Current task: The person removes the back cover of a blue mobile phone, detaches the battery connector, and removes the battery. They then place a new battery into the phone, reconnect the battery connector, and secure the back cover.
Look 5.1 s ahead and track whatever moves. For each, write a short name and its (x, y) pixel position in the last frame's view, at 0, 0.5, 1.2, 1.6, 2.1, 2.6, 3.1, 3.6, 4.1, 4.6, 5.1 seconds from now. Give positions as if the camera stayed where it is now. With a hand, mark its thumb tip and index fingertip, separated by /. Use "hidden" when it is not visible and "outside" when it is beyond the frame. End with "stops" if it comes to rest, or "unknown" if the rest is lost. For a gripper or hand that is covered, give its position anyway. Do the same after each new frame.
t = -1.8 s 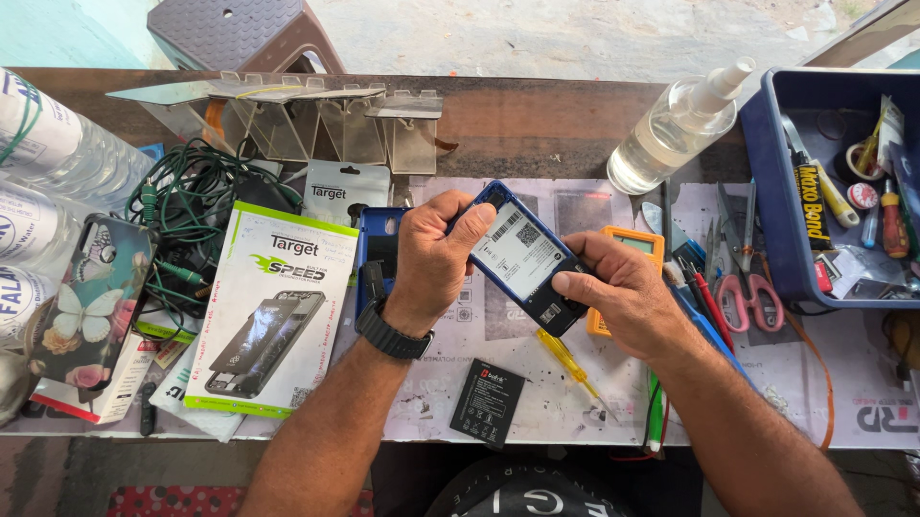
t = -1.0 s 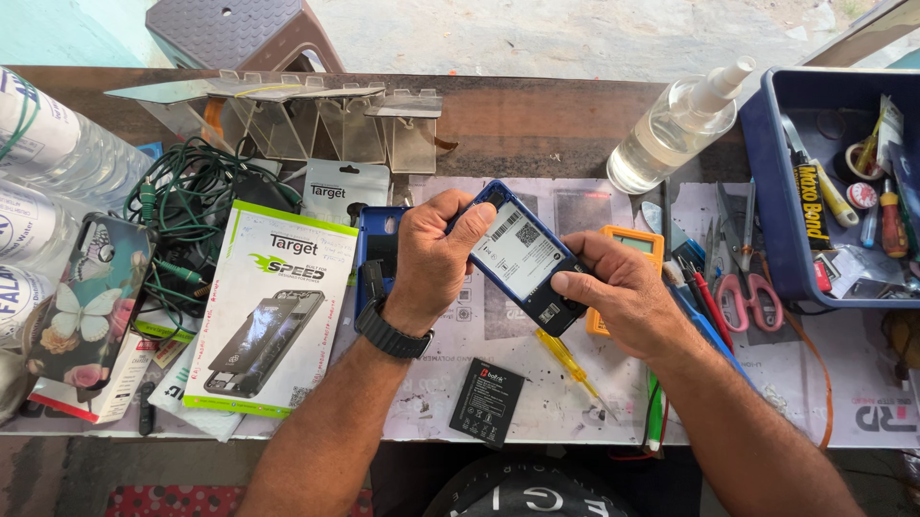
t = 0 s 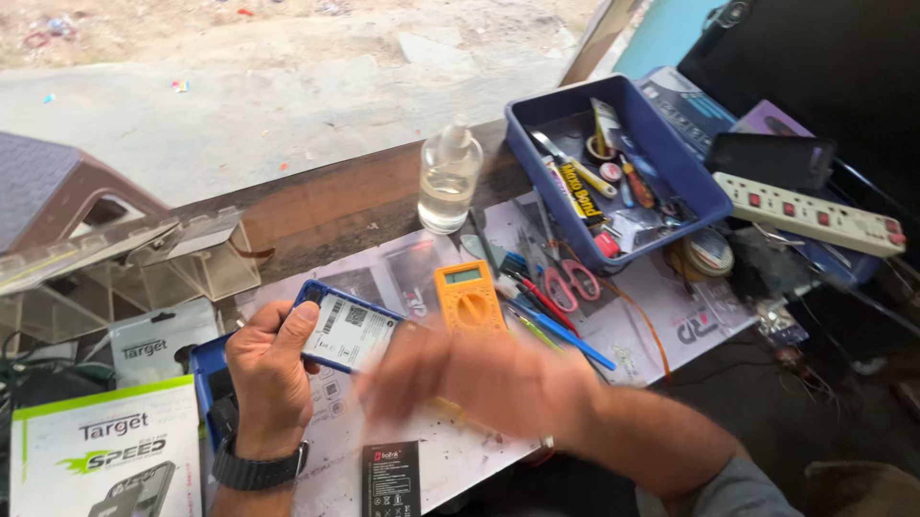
blue mobile phone: (356, 337) (354, 330) (341, 336) (326, 351) (331, 332) (336, 329) (332, 332) (327, 325) (327, 321) (303, 317) (301, 315)
left hand: (308, 303)/(318, 310) (298, 300)/(307, 310) (278, 306)/(288, 318) (276, 310)/(281, 327) (291, 310)/(303, 325) (297, 302)/(307, 322) (251, 310)/(297, 334) (265, 315)/(293, 319) (319, 325)/(338, 312) (284, 314)/(303, 307) (283, 315)/(304, 307)
right hand: (453, 461)/(407, 413) outside (394, 493)/(368, 452) (329, 380)/(322, 286) (344, 390)/(325, 274) (356, 378)/(333, 278) (356, 375)/(337, 286) (355, 363)/(333, 282) (356, 356)/(341, 297) outside/(348, 461) outside/(353, 487)

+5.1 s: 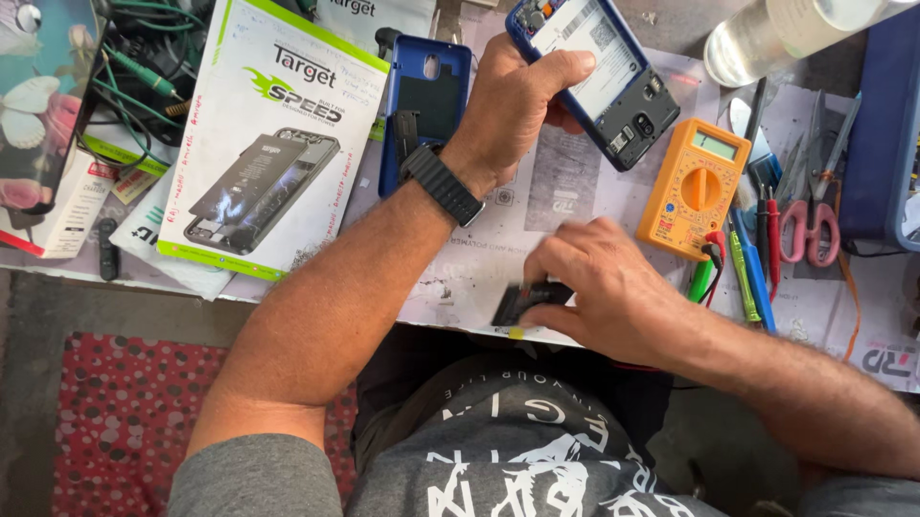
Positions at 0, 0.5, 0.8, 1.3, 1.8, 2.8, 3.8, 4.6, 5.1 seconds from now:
blue mobile phone: (594, 75) (603, 61) (607, 70) (591, 68) (593, 75) (594, 86) (601, 116) (603, 126) (605, 125)
black phone battery: (529, 302) (631, 214) (831, 46) (719, 78) (718, 81) (720, 90) (622, 136) (600, 137) (601, 134)
left hand: (582, 60)/(596, 68) (589, 55)/(602, 54) (581, 36)/(606, 29) outside/(640, 6) outside/(643, 18) (548, 7)/(643, 50) (563, 32)/(638, 99) (580, 41)/(637, 113) (581, 36)/(639, 103)
right hand: (525, 323)/(534, 280) (653, 212)/(678, 187) (872, 79)/outside (755, 114)/outside (770, 95)/(778, 36) (768, 103)/outside (660, 132)/(691, 91) (637, 125)/(652, 99) (641, 121)/(653, 99)

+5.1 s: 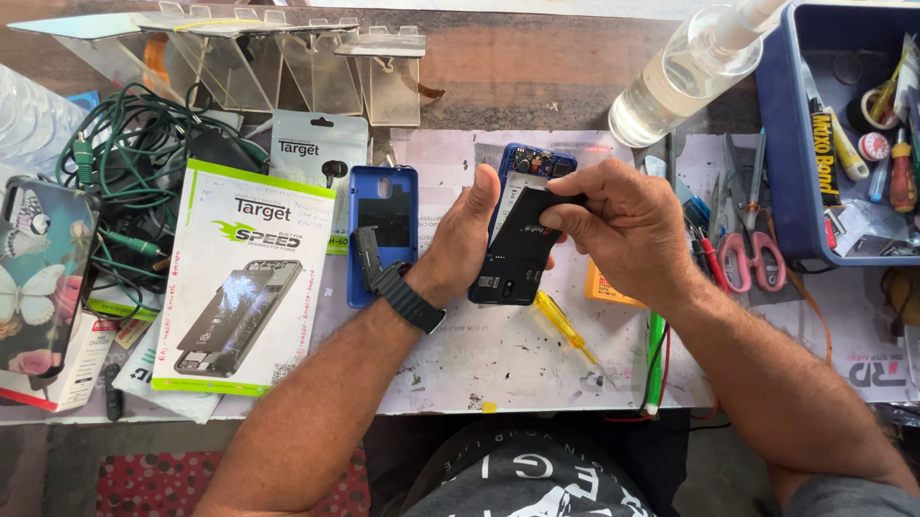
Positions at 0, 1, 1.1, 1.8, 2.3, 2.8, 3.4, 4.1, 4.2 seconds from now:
blue mobile phone: (520, 225) (520, 227) (518, 227) (518, 230) (519, 229) (517, 227) (535, 210) (544, 193) (547, 189)
black phone battery: (532, 225) (528, 227) (527, 227) (530, 229) (527, 228) (524, 226) (547, 208) (554, 194) (559, 196)
left hand: (475, 172)/(552, 200) (480, 172)/(549, 213) (480, 170)/(548, 215) (485, 171)/(552, 210) (489, 170)/(548, 212) (478, 164)/(548, 201) (517, 186)/(556, 193) (498, 164)/(565, 192) (492, 161)/(564, 188)
right hand: (552, 217)/(556, 198) (542, 220)/(544, 199) (540, 223)/(549, 202) (535, 224)/(542, 193) (532, 224)/(540, 186) (523, 251)/(539, 184) (551, 222)/(564, 168) (568, 198)/(587, 154) (574, 195)/(591, 157)

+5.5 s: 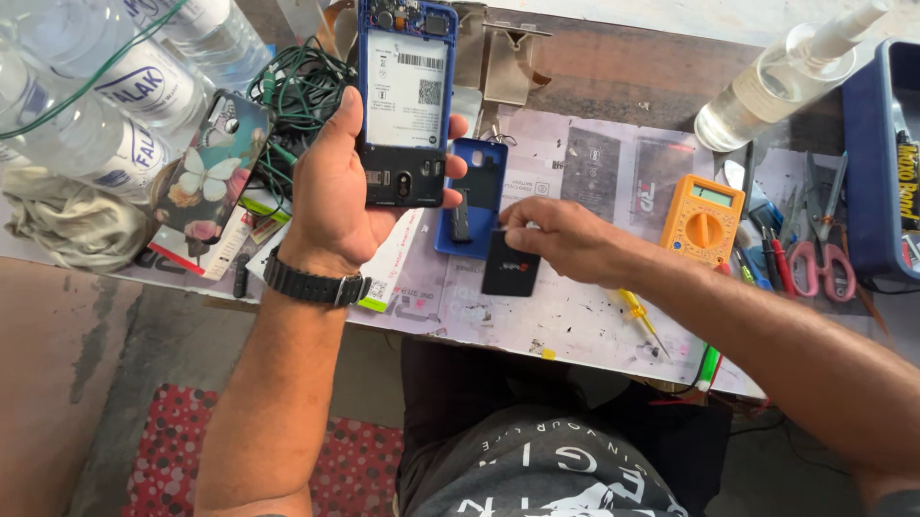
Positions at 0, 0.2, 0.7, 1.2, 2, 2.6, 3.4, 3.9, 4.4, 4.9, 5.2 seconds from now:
blue mobile phone: (405, 103) (427, 119) (628, 137) (640, 160) (640, 162) (640, 164) (641, 166) (639, 168) (634, 163) (628, 169) (630, 174)
black phone battery: (512, 263) (499, 247) (766, 87) (665, 146) (650, 159) (651, 156) (650, 161) (647, 162) (642, 159) (629, 169) (629, 177)
left hand: (342, 87)/(431, 95) (367, 105)/(452, 114) (580, 96)/(650, 126) (601, 118)/(665, 158) (612, 133)/(657, 161) (609, 133)/(655, 161) (642, 160)/(655, 161) (639, 165)/(650, 164) (617, 144)/(646, 165) (616, 128)/(636, 138) (628, 141)/(638, 146)
right hand: (509, 236)/(519, 245) (497, 222)/(501, 227) (813, 58)/(808, 57) (684, 139)/(692, 116) (666, 156)/(671, 128) (655, 161)/(668, 122) (654, 170)/(679, 127) (655, 171)/(680, 128) (655, 167)/(672, 126) (640, 182)/(657, 146) (640, 192)/(669, 150)

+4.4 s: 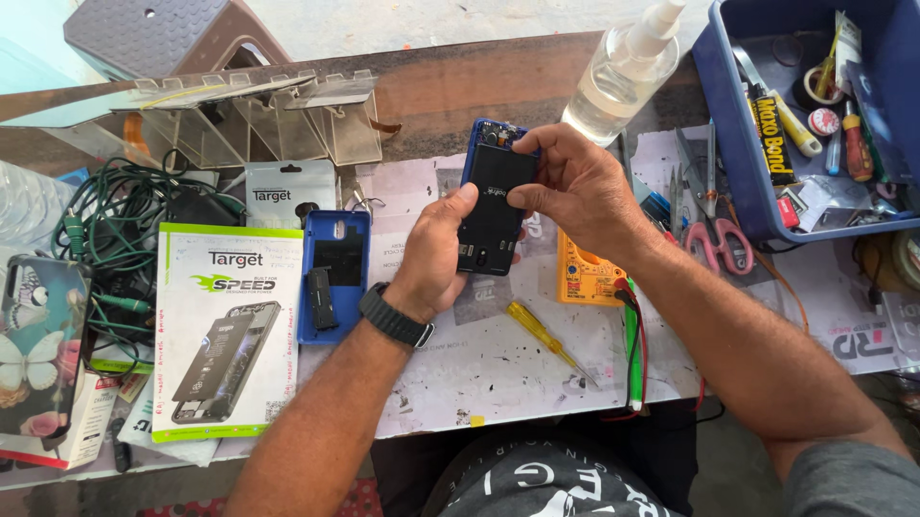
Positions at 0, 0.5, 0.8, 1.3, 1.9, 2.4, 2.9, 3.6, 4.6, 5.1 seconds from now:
blue mobile phone: (492, 198) (485, 209) (485, 217) (484, 220) (483, 222) (492, 224) (495, 224) (507, 218) (517, 236) (517, 237)
black phone battery: (497, 192) (487, 206) (486, 218) (486, 221) (486, 225) (494, 226) (497, 226) (507, 214) (520, 230) (520, 231)
left hand: (466, 186)/(506, 194) (454, 177)/(484, 175) (468, 188)/(486, 185) (468, 193)/(483, 189) (468, 196)/(479, 198) (476, 198)/(486, 196) (482, 195)/(492, 194) (496, 205)/(503, 202) (515, 225)/(501, 236) (517, 225)/(498, 239)
right hand: (513, 197)/(516, 152) (503, 215)/(507, 177) (504, 228)/(513, 184) (501, 230)/(511, 192) (499, 231)/(508, 197) (512, 205)/(518, 151) (513, 198)/(513, 173) (527, 172)/(523, 153) (525, 167)/(519, 173) (525, 169)/(520, 175)

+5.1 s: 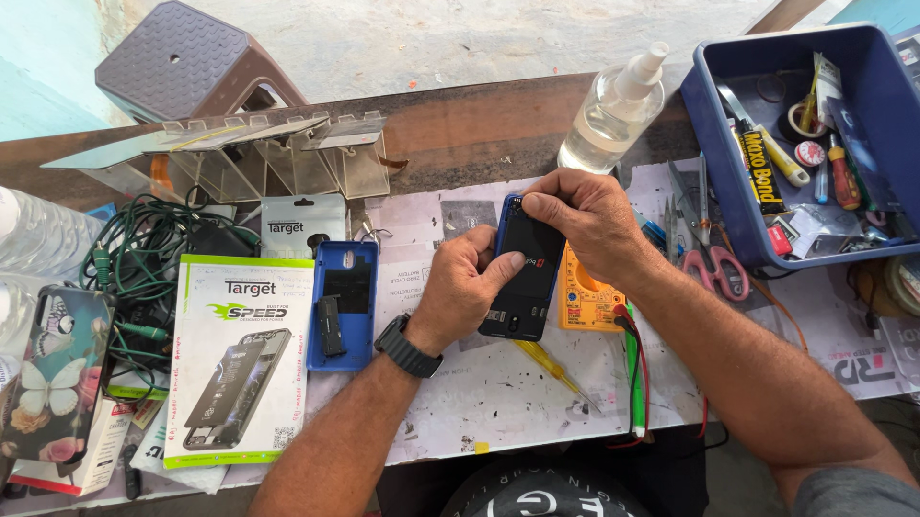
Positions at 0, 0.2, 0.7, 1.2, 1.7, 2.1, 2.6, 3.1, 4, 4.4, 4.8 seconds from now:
blue mobile phone: (522, 267) (522, 268) (524, 270) (527, 281) (526, 280) (527, 281) (520, 280) (517, 275) (497, 260) (489, 265) (479, 249)
black phone battery: (525, 261) (525, 262) (527, 264) (529, 274) (529, 274) (529, 275) (523, 274) (518, 269) (499, 253) (491, 261) (480, 243)
left hand: (522, 256)/(503, 270) (521, 257)/(505, 270) (523, 261)/(511, 267) (526, 268)/(517, 274) (525, 268)/(514, 277) (525, 269)/(520, 274) (522, 260)/(512, 267) (511, 261)/(508, 263) (475, 224)/(496, 214) (481, 227)/(517, 219) (478, 227)/(499, 211)
right hand: (529, 203)/(524, 208) (530, 203)/(525, 208) (523, 211)/(518, 211) (529, 214)/(529, 216) (528, 215)/(528, 219) (529, 215)/(529, 221) (569, 185)/(522, 195) (572, 185)/(551, 186) (525, 256)/(537, 197) (524, 229)/(532, 205) (543, 382)/(540, 339)

